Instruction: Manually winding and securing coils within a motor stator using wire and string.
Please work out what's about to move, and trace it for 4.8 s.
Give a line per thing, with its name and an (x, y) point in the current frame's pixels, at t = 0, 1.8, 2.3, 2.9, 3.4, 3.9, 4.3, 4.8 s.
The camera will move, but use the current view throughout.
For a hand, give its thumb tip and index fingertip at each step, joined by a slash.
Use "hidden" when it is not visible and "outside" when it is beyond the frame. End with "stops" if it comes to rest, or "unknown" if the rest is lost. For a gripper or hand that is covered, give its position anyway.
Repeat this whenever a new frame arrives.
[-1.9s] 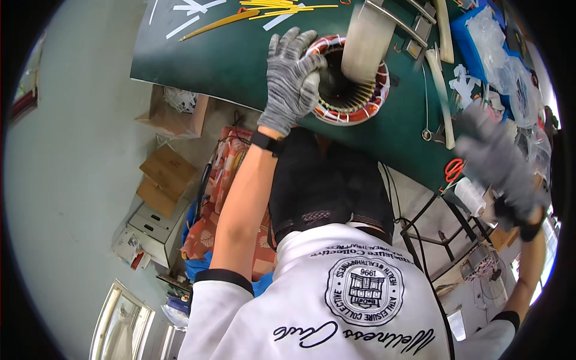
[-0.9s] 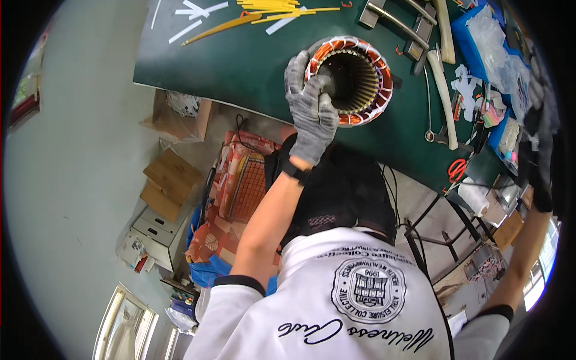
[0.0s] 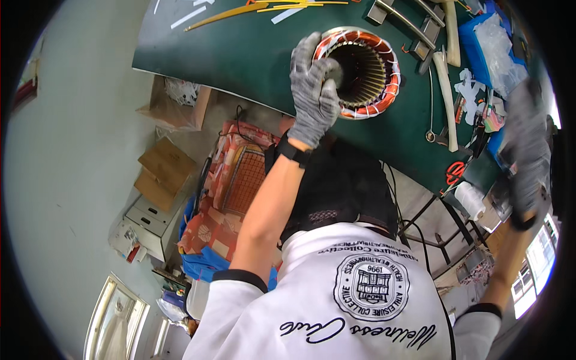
motor stator with copper windings: (356, 73) (370, 71) (359, 73) (343, 77) (356, 82) (345, 70) stops
white mallet with green handle: hidden (391, 82) (404, 96) (422, 98) (429, 91) stops
round beige shaping block: hidden hidden hidden outside outside (416, 56) (373, 66) (400, 79)
left hand: (331, 77)/(336, 65) (351, 68)/(357, 51) (336, 70)/(349, 52) (306, 82)/(300, 47) (327, 77)/(329, 43) (284, 53)/(290, 37) (311, 63)/(323, 43) (386, 117)/(396, 82)
right hand: (529, 112)/(513, 76) (470, 170)/(471, 149) (419, 177)/(430, 156) (428, 124)/(440, 106) outside (416, 136)/(443, 84) (355, 118)/(371, 76) (432, 106)/(440, 98)

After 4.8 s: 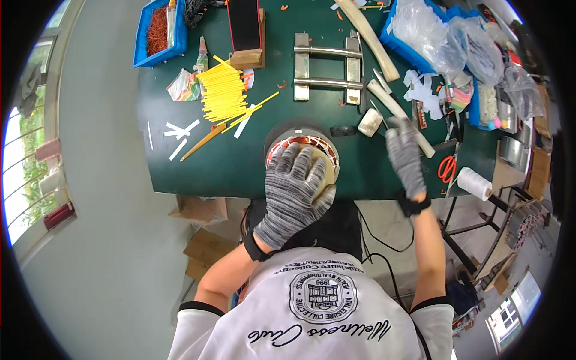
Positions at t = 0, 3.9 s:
round beige shaping block: (311, 171) (295, 168)
flat white stick: (398, 112) (310, 136)
left hand: (327, 188)/(322, 160) (314, 188)/(313, 165)
right hand: (388, 135)/(392, 122) (346, 156)/(338, 148)

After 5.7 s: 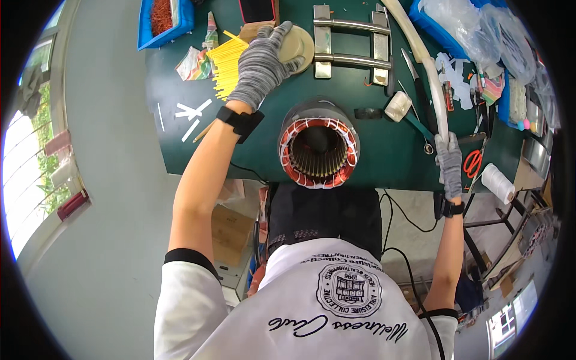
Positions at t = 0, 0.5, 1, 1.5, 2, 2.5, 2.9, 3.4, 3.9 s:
motor stator with copper windings: (318, 144) (318, 144) (316, 137) (292, 125) (319, 128) (313, 142) (321, 154) (324, 150) (320, 130)
left hand: (295, 59)/(283, 26) (385, 332)/(395, 325) (357, 180)/(341, 162) (294, 117)/(277, 115) (302, 113)/(295, 110) (338, 175)/(324, 161) (312, 144)/(309, 115) (316, 141)/(316, 113) (346, 164)/(332, 156)
right hand: (436, 136)/(437, 135) (386, 147)/(385, 139) (351, 140)/(346, 136) (351, 125)/(348, 122) (365, 119)/(351, 112) (362, 128)/(361, 122) (332, 117)/(327, 110) (333, 111)/(330, 105) (362, 148)/(358, 141)

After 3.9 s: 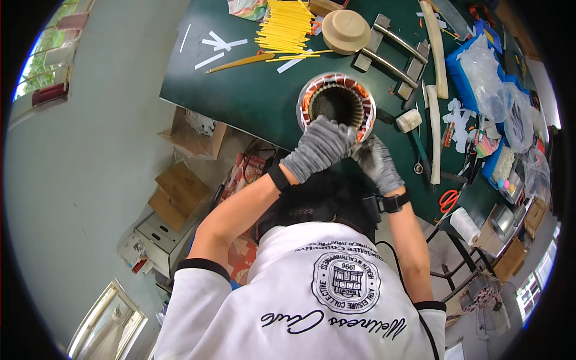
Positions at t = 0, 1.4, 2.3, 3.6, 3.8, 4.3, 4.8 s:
chair with red patterned cushion: (241, 220) (241, 220) (241, 220) (241, 220) (241, 220) (247, 235) (263, 211)
left hand: (348, 148)/(339, 136) (286, 122)/(289, 120) (266, 146)/(281, 106) (316, 109)/(333, 92) (341, 84)/(337, 86) (262, 189)/(256, 177) (302, 177)/(300, 177)
right hand: (362, 143)/(360, 136) (322, 158)/(332, 149) (380, 108)/(376, 98) (382, 118)/(373, 119) (443, 101)/(424, 117) (385, 226)/(385, 234) (392, 241)/(391, 249)

